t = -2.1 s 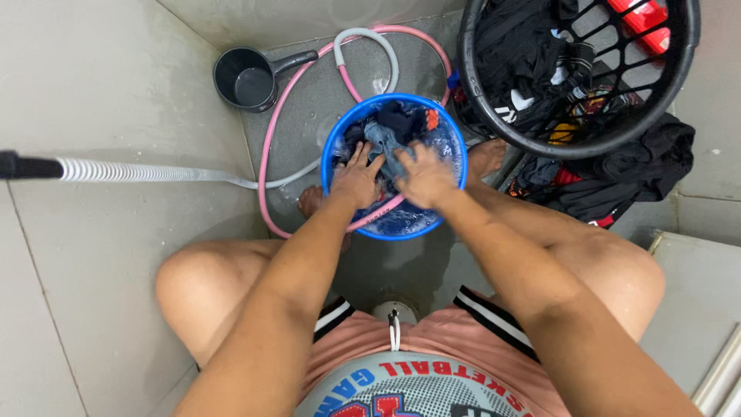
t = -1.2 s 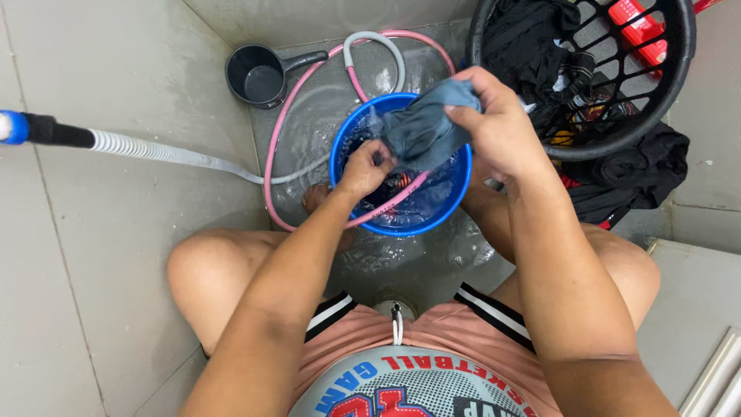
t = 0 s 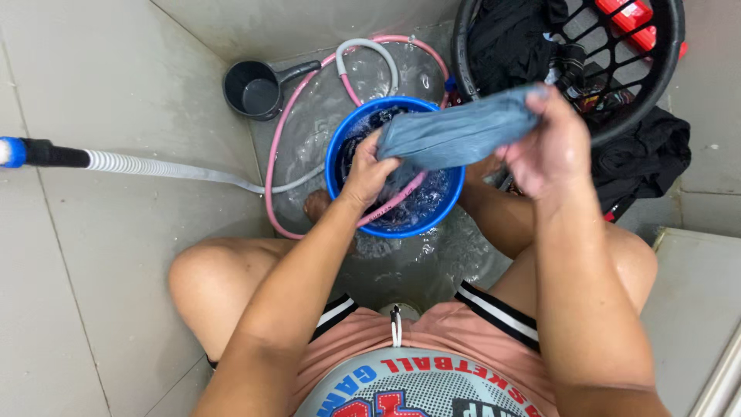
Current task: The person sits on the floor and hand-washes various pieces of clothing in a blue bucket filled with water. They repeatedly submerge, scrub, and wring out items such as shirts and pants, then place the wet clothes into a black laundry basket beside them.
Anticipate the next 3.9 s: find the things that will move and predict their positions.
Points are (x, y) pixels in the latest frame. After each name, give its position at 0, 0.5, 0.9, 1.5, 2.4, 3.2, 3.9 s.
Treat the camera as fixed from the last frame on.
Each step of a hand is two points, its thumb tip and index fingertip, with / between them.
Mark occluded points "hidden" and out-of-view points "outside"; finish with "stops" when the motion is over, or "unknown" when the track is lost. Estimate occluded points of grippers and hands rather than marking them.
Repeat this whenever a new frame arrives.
small grey-blue garment: (457, 131) (438, 180) (411, 150) (401, 143) (534, 125) (559, 200) (543, 185)
navy garment with red-orange band: (399, 191) (399, 191) (399, 191) (399, 191) (399, 191) (432, 196) (471, 198)
left hand: (402, 159)/(406, 121) (484, 204)/(483, 168) (420, 124)/(407, 131) (409, 126)/(400, 117) (397, 117)/(398, 105) (372, 204)/(361, 194) (364, 147)/(353, 162)
right hand: (531, 86)/(524, 85) (451, 154)/(431, 138) (432, 141)/(420, 146) (380, 184)/(397, 137) (543, 173)/(574, 133) (549, 221)/(578, 195) (531, 200)/(545, 175)

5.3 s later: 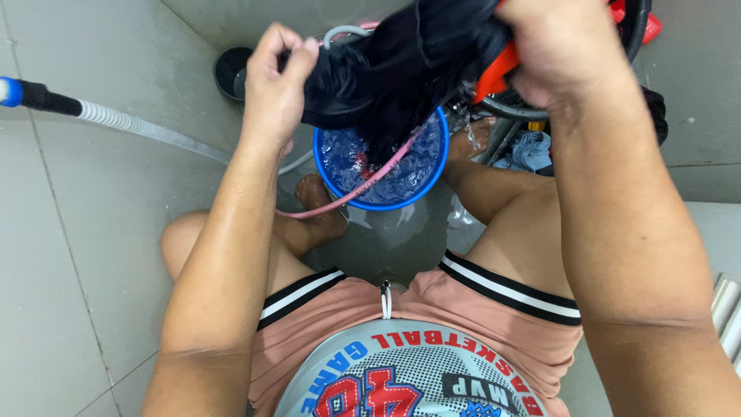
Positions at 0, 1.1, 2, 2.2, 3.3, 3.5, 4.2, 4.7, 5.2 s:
navy garment with red-orange band: (405, 70) (372, 140) (377, 64) (395, 79) (390, 73) (422, 88) (398, 128) (690, 98) (673, 185)
left hand: (314, 43)/(304, 58) (380, 159)/(364, 138) (387, 54)/(362, 41) (362, 72)/(376, 54) (387, 94)/(317, 67) (448, 156)/(438, 143) (436, 199)/(443, 192) (465, 147)/(463, 103) (377, 178)/(376, 161)
right hand: outside (377, 141)/(381, 139) (435, 154)/(458, 82) (416, 104)/(430, 71) (493, 73)/(457, 45) (474, 42)/(430, 63) (388, 124)/(389, 103) (718, 69)/(700, 48) (710, 178)/(691, 172)

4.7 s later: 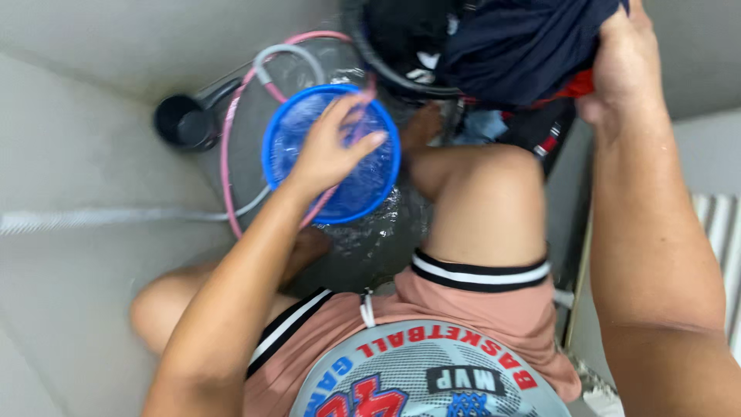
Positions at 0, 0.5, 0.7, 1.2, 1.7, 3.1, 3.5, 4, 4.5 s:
navy garment with red-orange band: (527, 49) (598, 120) (610, 91) (538, 90) (526, 80) stops
black garment with white stripes: (408, 32) (408, 32) (408, 32) (408, 32) (408, 32) (314, 73) (312, 130) (331, 144) (304, 134)
left hand: (383, 139)/(370, 96) (327, 186)/(323, 169) (323, 190)/(316, 174) (325, 199)/(319, 184) (323, 193)/(316, 176) (329, 124)/(285, 65) (288, 152)/(263, 122) (322, 184)/(316, 147) (267, 114)/(264, 100)
right hand: outside (646, 99)/(629, 98) (647, 96)/(684, 77) (502, 145)/(546, 116) (521, 62)/(537, 41) (294, 97)/(313, 50) (364, 107)/(358, 86) (360, 165)/(356, 144) (341, 117)/(335, 80)

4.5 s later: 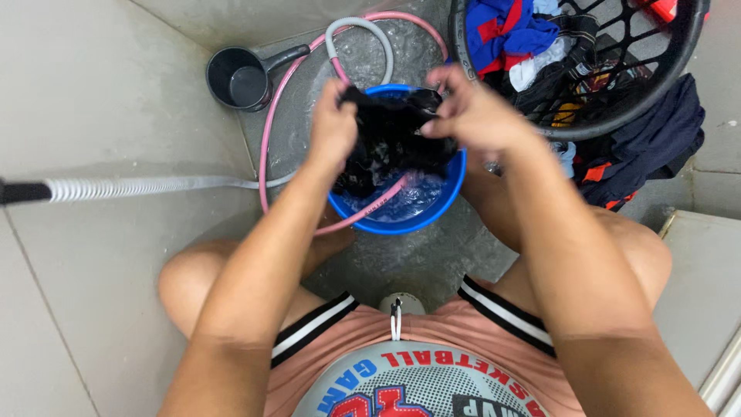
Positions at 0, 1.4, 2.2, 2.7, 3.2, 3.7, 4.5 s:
black garment with white stripes: (388, 137) (393, 127) (392, 155) (390, 106) (493, 120) (405, 134) (412, 169)
left hand: (351, 105)/(351, 89) (339, 123)/(335, 94) (388, 171)/(374, 174) (399, 181)/(301, 69) (379, 87)/(336, 57) (371, 123)/(366, 90) (406, 157)/(357, 122)
right hand: (434, 130)/(436, 90) (462, 89)/(454, 67) (419, 158)/(409, 128) (403, 113)/(402, 88) (586, 121)/(582, 113) (442, 104)/(431, 83) (523, 135)/(442, 90)

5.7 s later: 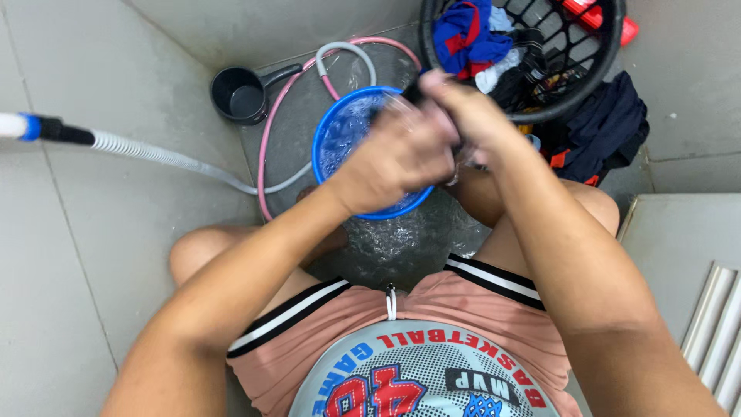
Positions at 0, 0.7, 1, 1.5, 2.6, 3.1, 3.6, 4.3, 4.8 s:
black garment with white stripes: (423, 110) (589, 124) (619, 127) (580, 107) stops
blue and red buttoned shirt: (465, 37) (465, 37) (465, 37) (465, 37) (474, 23) (403, 95) (338, 149) (388, 114) (390, 114)
left hand: (406, 180)/(431, 158) (652, 105)/(654, 43) (503, 139)/(506, 80) (359, 188)/(350, 162) (376, 157)/(369, 140) (436, 101)/(398, 34) (321, 212)/(302, 166) (346, 151)/(334, 115) (344, 130)/(335, 89)

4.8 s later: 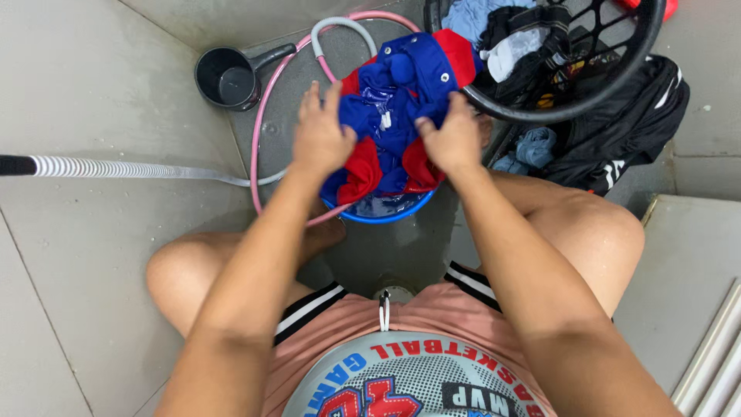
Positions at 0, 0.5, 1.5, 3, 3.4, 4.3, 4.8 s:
blue and red buttoned shirt: (396, 116) (395, 123) (397, 136) (412, 98) (379, 129) (380, 122) (506, 117)
left hand: (344, 134)/(334, 88) (378, 148)/(357, 147) (368, 201)/(369, 180) (362, 151)/(336, 103) (369, 165)/(356, 143) (401, 161)/(361, 96) (398, 91)/(347, 44)
right hand: (425, 121)/(452, 97) (394, 180)/(397, 163) (420, 155)/(420, 144) unknown

